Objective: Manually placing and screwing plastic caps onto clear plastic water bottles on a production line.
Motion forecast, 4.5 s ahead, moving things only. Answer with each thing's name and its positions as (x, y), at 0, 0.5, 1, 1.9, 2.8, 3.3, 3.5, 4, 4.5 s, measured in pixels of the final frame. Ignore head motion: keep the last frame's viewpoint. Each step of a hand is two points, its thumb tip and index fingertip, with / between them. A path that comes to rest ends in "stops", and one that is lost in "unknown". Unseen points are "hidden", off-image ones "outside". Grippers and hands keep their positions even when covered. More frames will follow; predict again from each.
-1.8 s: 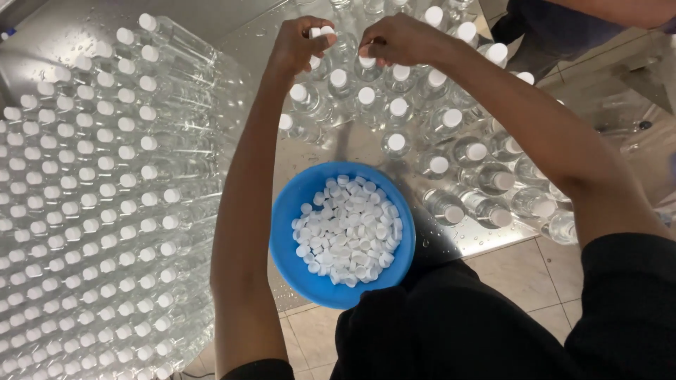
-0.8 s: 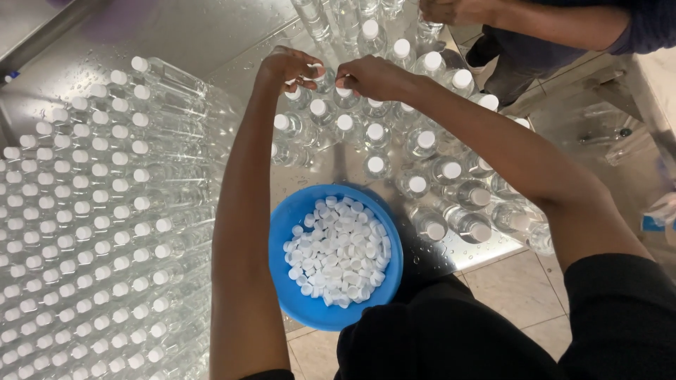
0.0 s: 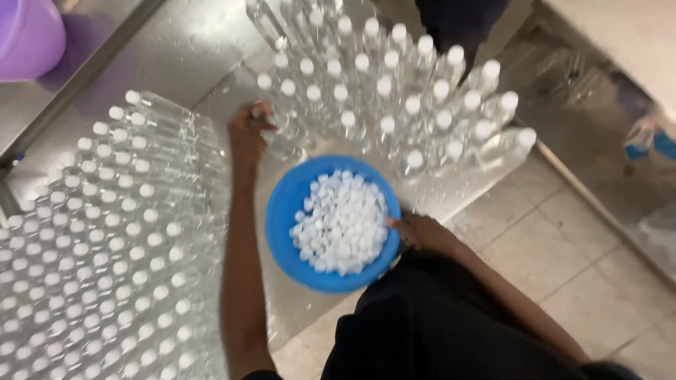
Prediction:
blue bowl of white caps: (334, 224) (358, 260) (514, 287) outside hidden hidden hidden hidden hidden
clear water bottle with white cap: hidden hidden hidden hidden (401, 218) (345, 281) (338, 269) (328, 248) (336, 259)
left hand: (266, 115)/(269, 114) (377, 294)/(364, 262) (554, 334)/(544, 302) outside (379, 368)/(363, 349) (358, 295)/(337, 269) (353, 278)/(336, 259) (352, 256)/(329, 233) (344, 283)/(328, 250)
right hand: (380, 223)/(396, 229) (408, 272)/(412, 278) (552, 320)/(537, 312) outside (409, 212)/(388, 190) (338, 280)/(321, 221) (332, 263)/(309, 214) (315, 243)/(300, 215) (330, 226)/(368, 231)

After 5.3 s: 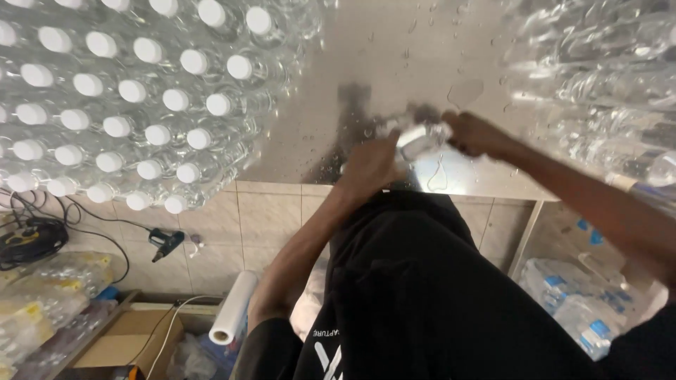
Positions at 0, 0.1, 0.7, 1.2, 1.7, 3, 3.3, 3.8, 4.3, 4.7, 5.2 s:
clear water bottle with white cap: (412, 145) (408, 131) hidden hidden hidden (422, 209) (419, 199) (359, 86) (361, 13) outside outside
left hand: (418, 181)/(405, 135) (404, 158)/(404, 113) (432, 23)/outside (352, 102)/(333, 82) (353, 95)/(340, 70) (428, 276)/(443, 161) (417, 249)/(412, 122) (378, 98)/(345, 65) outside outside outside
right hand: (445, 132)/(448, 130) (448, 94)/(456, 125) unknown

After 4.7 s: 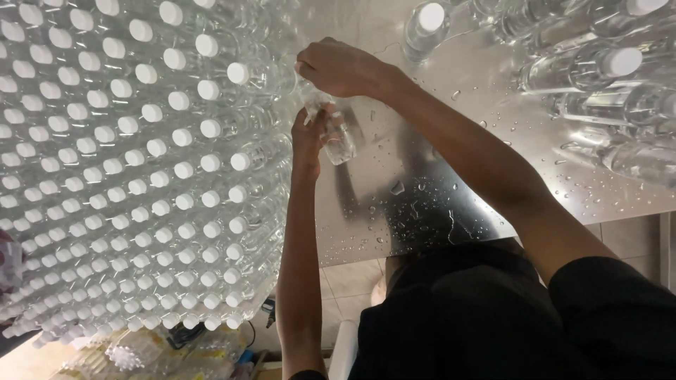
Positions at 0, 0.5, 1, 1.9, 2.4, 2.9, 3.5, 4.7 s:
clear water bottle with white cap: (328, 121) (337, 127) (343, 143) (287, 104) stops
left hand: (325, 108)/(321, 103) (330, 127)/(344, 110) (353, 165)/(318, 139) (343, 219)/(334, 201) (320, 200)/(302, 188) (325, 188)/(311, 181) stops
right hand: (296, 67)/(324, 80) (358, 60)/(345, 54) (346, 166)/(345, 134) (290, 137)/(285, 108) (326, 85)/(316, 75) (304, 11)/(289, 13) outside outside

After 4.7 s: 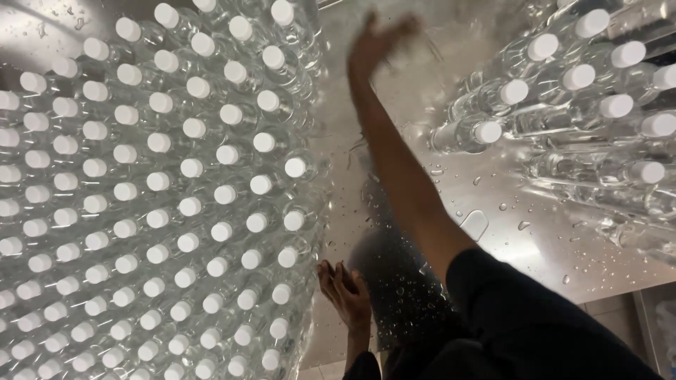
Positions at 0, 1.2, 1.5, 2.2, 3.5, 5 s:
clear water bottle with white cap: (465, 135) (458, 142) (454, 209) (414, 287) (452, 314) hidden
left hand: (355, 271)/(339, 262) (361, 269)/(348, 261) (443, 288)/(399, 251) (445, 323)/(423, 292) (465, 369)/(449, 315) unknown
right hand: (384, 28)/(432, 29) (449, 151)/(486, 110) (451, 234)/(483, 179) (468, 282)/(456, 260) (477, 296)/(503, 317) (255, 341)/(248, 258)

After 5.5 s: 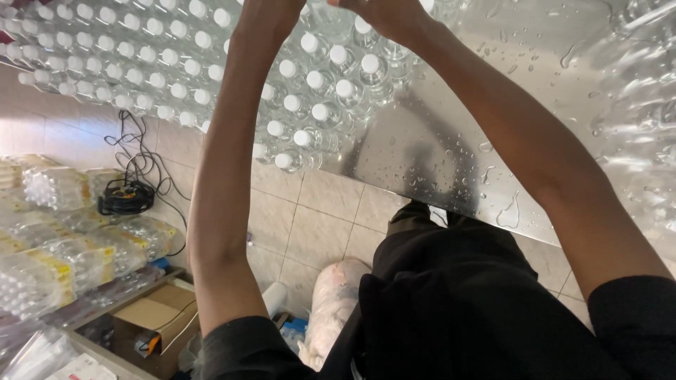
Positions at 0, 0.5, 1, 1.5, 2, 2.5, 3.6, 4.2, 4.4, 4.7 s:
clear water bottle with white cap: hidden outside (332, 22) hidden hidden hidden hidden hidden hidden hidden
clear water bottle with white cap: hidden hidden outside (620, 29) (449, 129) (477, 128) (485, 145) (465, 129) (472, 134) (474, 162)

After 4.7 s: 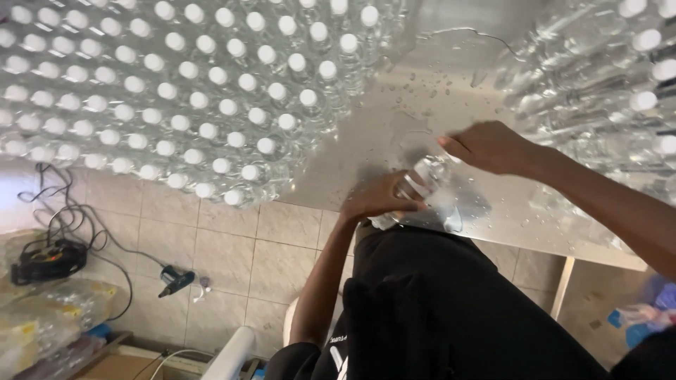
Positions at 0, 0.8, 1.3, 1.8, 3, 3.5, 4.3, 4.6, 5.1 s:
clear water bottle with white cap: (416, 185) (444, 182) (421, 75) outside hidden hidden hidden hidden hidden
clear water bottle with white cap: hidden hidden hidden hidden (415, 155) (422, 160) (409, 169) (391, 165) (409, 188)
left hand: (426, 207)/(426, 186) (443, 192)/(442, 171) (422, 150)/(397, 110) (425, 185)/(406, 155) (440, 153)/(427, 143) (442, 163)/(433, 151) (428, 181)/(419, 157) (408, 166)/(404, 157) (421, 213)/(426, 181)
right hand: (446, 148)/(465, 157) (480, 162)/(487, 178) (424, 48)/(440, 39) outside (476, 107)/(468, 97) (453, 113)/(438, 106) (467, 110)/(470, 130) (469, 134)/(466, 125) (447, 149)/(451, 165)

